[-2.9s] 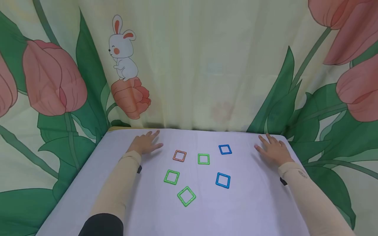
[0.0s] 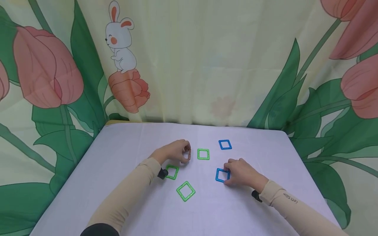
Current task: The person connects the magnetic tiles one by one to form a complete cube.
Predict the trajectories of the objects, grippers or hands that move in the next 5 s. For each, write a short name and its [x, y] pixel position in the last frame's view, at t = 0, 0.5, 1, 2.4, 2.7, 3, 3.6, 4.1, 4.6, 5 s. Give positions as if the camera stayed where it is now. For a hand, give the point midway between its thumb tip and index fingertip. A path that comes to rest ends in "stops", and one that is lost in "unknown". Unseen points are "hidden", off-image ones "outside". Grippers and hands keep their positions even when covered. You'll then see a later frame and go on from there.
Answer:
orange square magnetic tile: [188, 154] [195, 161] [202, 166] [206, 169] stops
blue square magnetic tile: [223, 175] [223, 176] [221, 175] [213, 173] stops
left hand: [191, 156] [199, 165] [206, 170] [210, 170] stops
right hand: [226, 178] [226, 179] [224, 178] [216, 175] [216, 175] [216, 175] [216, 175] [212, 161] stops

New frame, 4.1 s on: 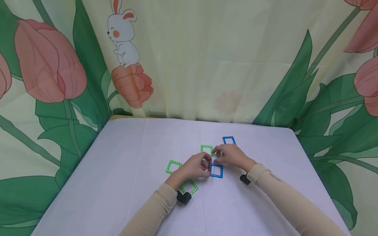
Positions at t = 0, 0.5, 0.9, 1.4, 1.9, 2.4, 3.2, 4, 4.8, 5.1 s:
green square magnetic tile: [207, 151] [207, 152] [207, 152] [208, 149] [210, 147] [214, 149] [217, 154] [217, 159] stops
right hand: [216, 159] [214, 159] [213, 158] [213, 152] [217, 148] [222, 148] [224, 153] [223, 158] stops

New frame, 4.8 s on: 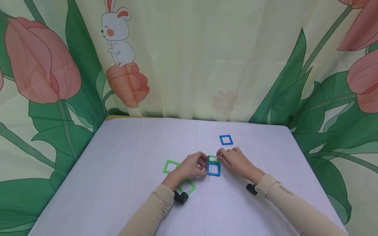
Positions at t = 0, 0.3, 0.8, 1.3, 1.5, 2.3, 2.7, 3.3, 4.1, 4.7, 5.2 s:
orange square magnetic tile: [207, 165] [206, 165] [206, 165] [207, 166] [208, 166] [208, 169] [209, 169] [214, 174] stops
green square magnetic tile: [213, 159] [213, 159] [213, 159] [213, 159] [212, 159] [212, 159] [212, 159] [210, 162] [209, 165] stops
blue square magnetic tile: [226, 140] [226, 140] [226, 140] [226, 140] [226, 140] [228, 141] [233, 144] [234, 148] [223, 149] [219, 150] [215, 155]
left hand: [210, 167] [210, 167] [210, 166] [211, 165] [212, 166] [208, 163] [208, 164] [209, 170] [210, 176] stops
right hand: [220, 157] [220, 157] [220, 157] [220, 157] [219, 156] [232, 148] [235, 151] [237, 153] [227, 150] [223, 149] [219, 153]

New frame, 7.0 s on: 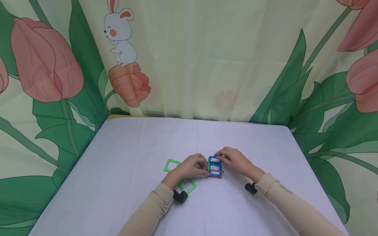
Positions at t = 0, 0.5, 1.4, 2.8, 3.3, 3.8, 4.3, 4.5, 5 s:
orange square magnetic tile: [216, 174] [216, 174] [217, 173] [222, 170] [223, 168] stops
green square magnetic tile: [209, 164] [209, 164] [210, 164] [212, 173] [216, 173] stops
blue square magnetic tile: [215, 160] [216, 159] [215, 159] [211, 161] [210, 163] stops
left hand: [210, 174] [210, 174] [210, 174] [211, 169] [213, 173] [213, 175] [207, 176] [199, 173] [173, 158]
right hand: [219, 158] [222, 158] [222, 158] [226, 168] stops

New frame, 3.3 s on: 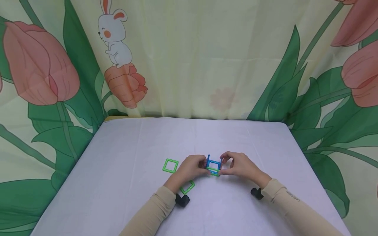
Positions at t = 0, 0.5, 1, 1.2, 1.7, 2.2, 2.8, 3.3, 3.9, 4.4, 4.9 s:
green square magnetic tile: [171, 166] [171, 166] [171, 166] [171, 166] [171, 166] [170, 166] [176, 163] [188, 157] [203, 154] [210, 155] [214, 156]
left hand: [211, 172] [211, 173] [204, 174] [196, 172] [171, 158] [172, 161] [177, 158] [188, 152] [203, 150] [210, 151] [214, 152]

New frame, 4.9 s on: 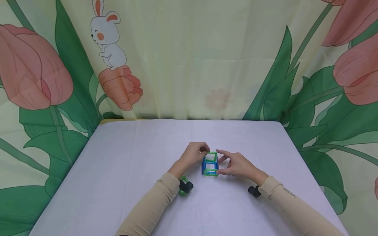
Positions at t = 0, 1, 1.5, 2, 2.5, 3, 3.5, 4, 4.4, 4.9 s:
green square magnetic tile: [184, 186] [184, 186] [184, 186] [184, 186] [184, 184] [185, 180] [193, 167] [201, 162] [208, 161] [211, 162]
left hand: [210, 153] [211, 154] [206, 152] [190, 170] [184, 186] [184, 181] [191, 169] [201, 164] [207, 162] [212, 161]

